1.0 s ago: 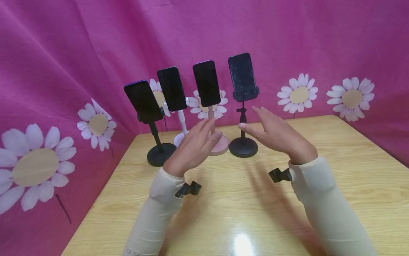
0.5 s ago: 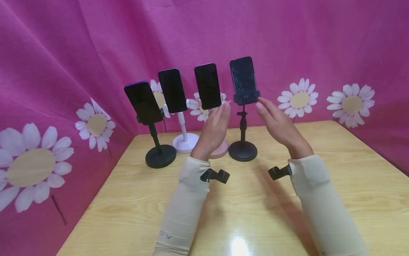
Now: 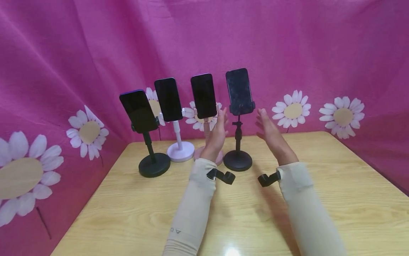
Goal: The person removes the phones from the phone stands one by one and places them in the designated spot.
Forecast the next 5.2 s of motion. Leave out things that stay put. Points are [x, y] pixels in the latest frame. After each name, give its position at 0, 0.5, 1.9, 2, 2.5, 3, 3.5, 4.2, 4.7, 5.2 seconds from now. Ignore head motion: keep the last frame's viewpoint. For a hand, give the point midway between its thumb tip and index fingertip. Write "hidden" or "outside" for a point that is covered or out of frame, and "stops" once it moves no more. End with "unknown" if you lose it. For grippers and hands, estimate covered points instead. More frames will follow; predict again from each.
black phone stand with round base: [238, 136] [238, 136] [239, 139] [238, 140] [233, 147] [224, 155] [222, 160] [219, 167] stops
black smartphone: [240, 91] [240, 91] [239, 94] [239, 95] [232, 99] [223, 105] [220, 109] [216, 113] stops
left hand: [225, 109] [226, 115] [231, 123] [231, 124] [226, 131] [219, 137] [216, 142] [213, 146] [215, 149] [211, 137]
right hand: [260, 110] [250, 121] [243, 127] [243, 128] [232, 136] [222, 151] [219, 160] [218, 167] [229, 151] [227, 113]

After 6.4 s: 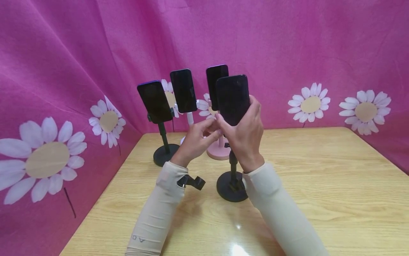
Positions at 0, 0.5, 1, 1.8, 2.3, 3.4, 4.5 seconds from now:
black smartphone: [233, 105] [234, 103] [234, 104] [235, 105] [236, 106] [292, 114] [307, 161]
right hand: [233, 106] [235, 102] [235, 102] [232, 102] [233, 105] [286, 117] [304, 160]

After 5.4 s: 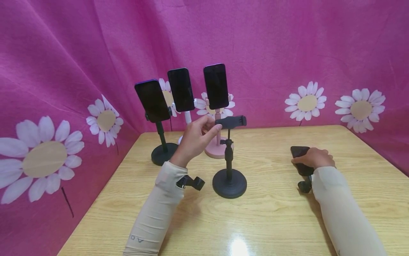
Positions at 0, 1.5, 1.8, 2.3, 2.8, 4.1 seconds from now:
black phone stand with round base: [229, 156] [224, 155] [208, 153] [183, 153] [164, 153] [152, 152]
left hand: [221, 127] [217, 126] [200, 125] [174, 125] [153, 125] [134, 116]

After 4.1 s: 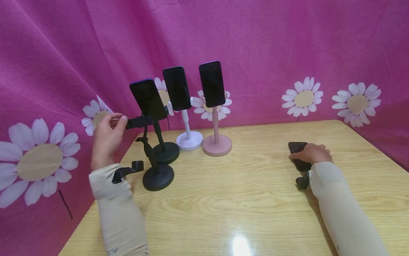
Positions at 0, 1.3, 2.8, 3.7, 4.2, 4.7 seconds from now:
pink phone stand: [215, 124] [215, 124] [218, 123] [225, 137] [227, 147] [227, 153]
purple-edged smartphone: [212, 84] [212, 84] [214, 85] [223, 96] [226, 104] [227, 108]
left hand: [130, 116] [204, 105] [213, 113] [223, 125] [227, 131] [228, 133]
right hand: [298, 154] [234, 109] [225, 119] [231, 130] [232, 141] [231, 151]

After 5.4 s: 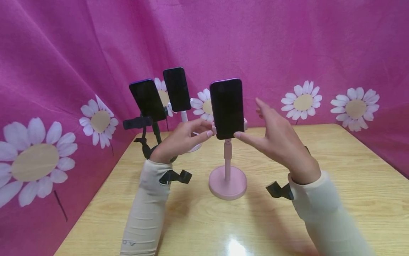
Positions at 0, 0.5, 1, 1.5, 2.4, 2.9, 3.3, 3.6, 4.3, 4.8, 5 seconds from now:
purple-edged smartphone: [228, 109] [226, 110] [230, 110] [231, 111] [236, 114] [236, 116] [229, 117] [245, 107] [282, 98] [281, 128] [278, 139]
right hand: [244, 119] [222, 102] [224, 99] [226, 99] [230, 101] [231, 102] [226, 104] [244, 94] [282, 86] [274, 116] [270, 127]

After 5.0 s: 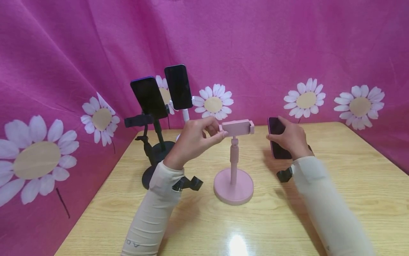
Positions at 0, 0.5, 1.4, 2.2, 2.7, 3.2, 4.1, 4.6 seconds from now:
pink phone stand: [235, 157] [234, 158] [235, 157] [221, 157] [195, 154] [184, 154] [179, 161] [176, 163]
purple-edged smartphone: [280, 138] [277, 153] [279, 158] stops
left hand: [225, 134] [225, 134] [225, 134] [211, 132] [184, 129] [171, 128] [165, 135] [161, 137]
right hand: [273, 125] [270, 143] [274, 156] stops

